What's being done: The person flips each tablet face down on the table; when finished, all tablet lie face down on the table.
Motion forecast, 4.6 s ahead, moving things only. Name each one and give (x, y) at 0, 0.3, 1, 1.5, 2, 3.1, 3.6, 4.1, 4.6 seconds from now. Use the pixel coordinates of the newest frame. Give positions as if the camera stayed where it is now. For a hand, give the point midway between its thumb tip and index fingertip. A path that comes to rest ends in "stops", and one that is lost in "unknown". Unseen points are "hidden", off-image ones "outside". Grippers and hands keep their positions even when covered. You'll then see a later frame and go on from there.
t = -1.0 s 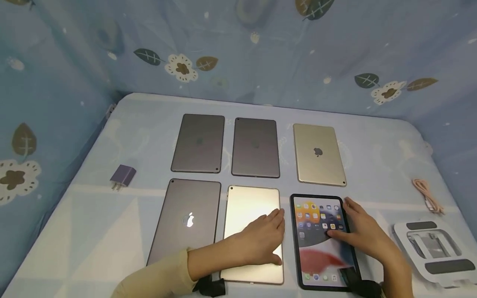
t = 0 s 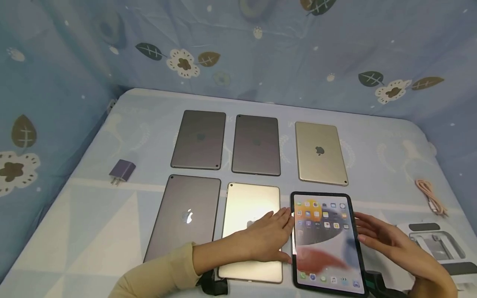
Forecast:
dark gray tablet with lit screen: (327, 243) (330, 242) (329, 239) (325, 238) (323, 237) (326, 240) (317, 238) (307, 239) (313, 238)
left hand: (291, 241) (290, 241) (303, 242) (318, 238) (317, 238) (324, 234) (319, 219) (303, 218) (293, 222)
right hand: (354, 223) (361, 223) (358, 219) (351, 217) (344, 217) (335, 220) (318, 221) (311, 226) (319, 228)

